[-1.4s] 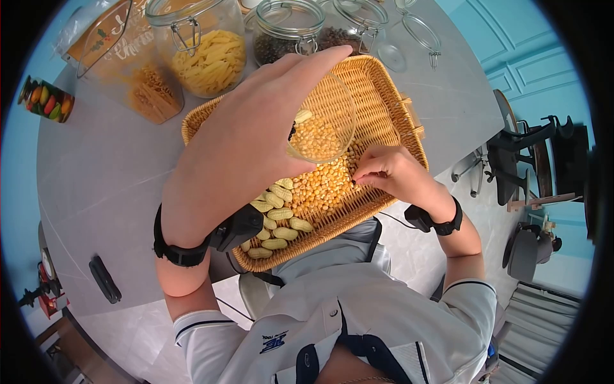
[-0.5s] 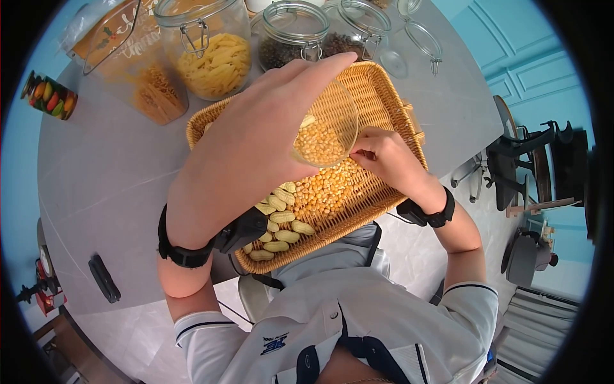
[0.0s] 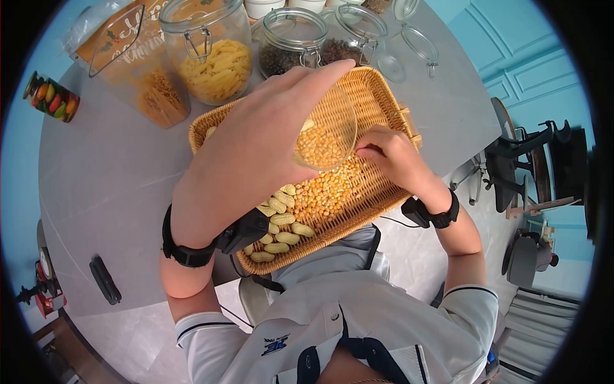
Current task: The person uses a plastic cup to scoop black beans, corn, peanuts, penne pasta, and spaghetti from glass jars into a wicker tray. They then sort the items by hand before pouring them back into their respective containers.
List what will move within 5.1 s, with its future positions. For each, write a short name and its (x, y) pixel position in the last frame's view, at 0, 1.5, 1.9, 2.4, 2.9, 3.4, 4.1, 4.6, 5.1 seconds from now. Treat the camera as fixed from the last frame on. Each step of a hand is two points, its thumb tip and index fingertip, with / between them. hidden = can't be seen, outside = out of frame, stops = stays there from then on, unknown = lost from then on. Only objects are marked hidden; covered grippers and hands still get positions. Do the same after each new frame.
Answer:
clear plastic cup: (323, 130) (376, 22) (348, 0) outside (315, 98) (295, 77) (308, 96) (310, 104) (318, 113)
handful of corn kernels: hidden hidden hidden hidden hidden hidden (363, 127) (365, 120) (354, 88)
left hand: (315, 167)/(353, 65) (317, 80)/(282, 20) (245, 31)/(254, 17) (273, 52)/(261, 21) (339, 153)/(278, 49) (308, 129)/(275, 30) (314, 146)/(295, 57) (310, 155)/(298, 62) (317, 160)/(308, 68)
right hand: (362, 153)/(363, 148) (373, 52)/outside (366, 11)/outside (370, 22)/outside (342, 173)/(344, 70) (333, 203)/(310, 173) (354, 117)/(340, 119) (359, 104)/(363, 115) (344, 62)/(321, 80)

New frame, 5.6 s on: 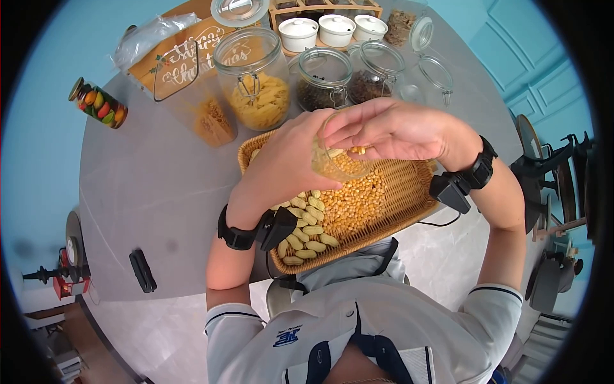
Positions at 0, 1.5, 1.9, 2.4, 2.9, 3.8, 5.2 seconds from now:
clear plastic cup: (339, 154) (325, 142) (325, 141) (327, 142) (326, 146) (339, 175) (268, 164)
handful of corn kernels: hidden (366, 171) (377, 161) (376, 155) (381, 148) hidden hidden
left hand: (339, 184)/(334, 114) (324, 180)/(314, 106) (323, 179)/(313, 107) (322, 180)/(316, 108) (323, 182)/(318, 110) (328, 192)/(372, 148) (294, 195)/(253, 126)
right hand: (356, 141)/(327, 139) (357, 163)/(349, 165) (362, 146)/(369, 155) (362, 143)/(372, 150) (371, 133)/(374, 141) (359, 173)/(354, 166) (384, 165)/(371, 153)

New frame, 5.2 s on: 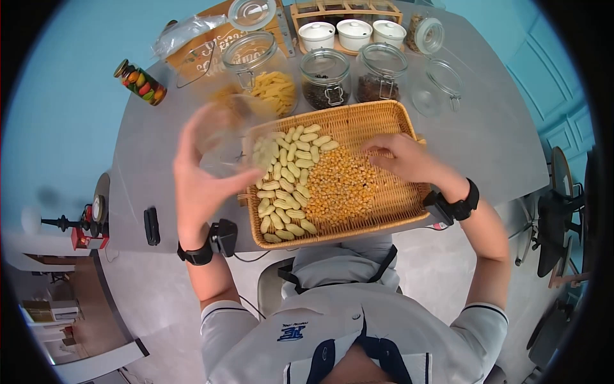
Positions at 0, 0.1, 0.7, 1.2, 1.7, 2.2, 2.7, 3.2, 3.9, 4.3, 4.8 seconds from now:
clear plastic cup: (235, 137) (214, 140) (266, 124) (279, 130) (290, 139) (287, 151) (263, 137) (264, 143) (281, 147) (278, 158) (278, 155)
bunch of peanuts in shells: hidden hidden hidden (340, 120) (297, 136) (274, 141) (253, 146) (251, 150) (268, 155) (266, 158) (264, 163)
left hand: (256, 166)/(226, 108) (232, 160)/(191, 113) (278, 156)/(257, 94) (283, 163)/(278, 100) (291, 170)/(292, 108) (285, 186)/(298, 117) (259, 171)/(265, 104) (259, 175)/(270, 109) (276, 180)/(289, 116) (273, 188)/(292, 122) (270, 186)/(285, 120)
right hand: (370, 161)/(359, 148) (354, 151)/(342, 137) (319, 145)/(299, 134) (334, 131)/(330, 121) (298, 149)/(289, 133) (302, 180)/(287, 168) (312, 145)/(310, 135) (300, 160)/(288, 146) (290, 162)/(273, 151) (297, 180)/(276, 179) (300, 159)/(281, 146)

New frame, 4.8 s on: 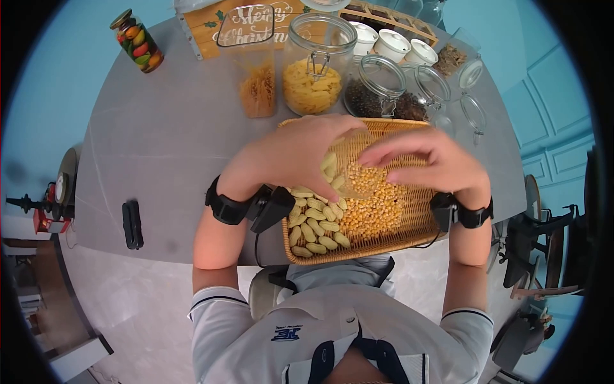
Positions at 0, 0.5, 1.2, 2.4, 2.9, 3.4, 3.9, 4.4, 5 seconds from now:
clear plastic cup: (351, 165) (335, 147) (337, 148) (367, 146) (455, 156) (509, 139) (502, 121) (491, 117) (493, 113)
bunch of peanuts in shells: (331, 171) (312, 153) (316, 150) (342, 156) (436, 164) (509, 149) (506, 136) (466, 120) (453, 129)
left hand: (336, 199)/(363, 126) (324, 190)/(349, 106) (324, 186)/(347, 108) (358, 191)/(373, 107) (409, 204)/(405, 112) (399, 212)/(415, 145) (393, 211)/(410, 149) (383, 180)/(394, 148) (374, 153)/(369, 145)
right hand: (385, 176)/(364, 158) (336, 169)/(324, 142) (373, 146)/(365, 134) (387, 193)/(405, 118) (437, 173)/(476, 126) (498, 149)/(518, 120) (500, 143)/(512, 107) (501, 143)/(509, 104) (502, 136)/(512, 101)

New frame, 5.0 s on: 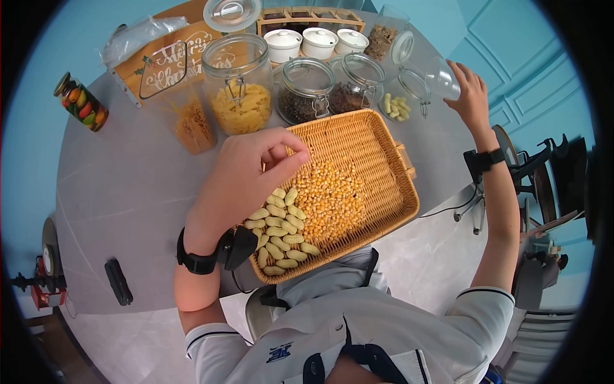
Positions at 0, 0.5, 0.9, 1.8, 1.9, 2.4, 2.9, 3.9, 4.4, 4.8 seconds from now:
clear plastic cup: (435, 78) (344, 152) (236, 202) (238, 136) (237, 142) (235, 152) (269, 170) (258, 177) (256, 173) (264, 177)
bunch of peanuts in shells: hidden hidden hidden (267, 189) (268, 186) (273, 165) (314, 135) (246, 188) (257, 178) (261, 182)
left hand: (302, 161)/(298, 154) (322, 203)/(298, 129) (273, 238)/(193, 177) (252, 175)/(208, 107) (249, 178)/(204, 113) (243, 188)/(192, 127) (281, 209)/(242, 135) (276, 213)/(244, 140) (274, 209)/(223, 137) (279, 215)/(238, 139)
right hand: (450, 98)/(451, 60) (350, 184)/(350, 108) (279, 213)/(255, 154) (274, 202)/(259, 189) (275, 198)/(260, 184) (276, 180)/(268, 169) (326, 157)/(308, 142) (297, 176)/(273, 178) (263, 175)/(249, 157) (267, 174)/(247, 161)

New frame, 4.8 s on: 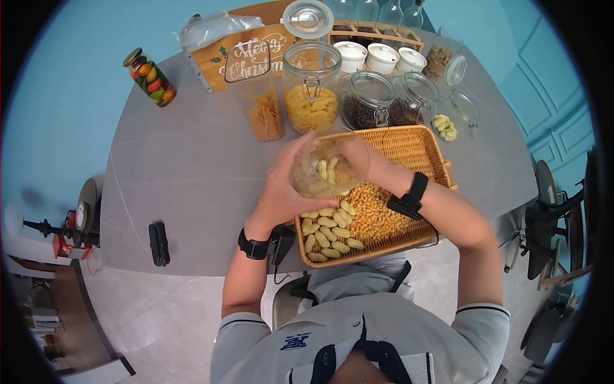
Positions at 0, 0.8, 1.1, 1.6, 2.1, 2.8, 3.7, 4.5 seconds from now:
clear plastic cup: (329, 167) (334, 174) (333, 179) (333, 172) (323, 166) (317, 155) (334, 175) (328, 164)
bunch of peanuts in shells: (326, 171) (317, 182) (320, 187) (319, 184) (314, 180) (306, 172) (317, 183) (315, 177)
left hand: (335, 203)/(312, 131) (336, 208)/(328, 142) (336, 209)/(334, 146) (335, 207)/(325, 140) (333, 199)/(313, 132) (326, 193)/(297, 125) (334, 209)/(327, 142) (333, 202)/(315, 134)
right hand: (328, 169)/(312, 155) (366, 179)/(352, 173) (357, 191)/(353, 186) (367, 166)/(358, 156) (330, 211)/(319, 185) (334, 205)/(319, 184) (370, 178)/(357, 158) (375, 137)/(362, 134)

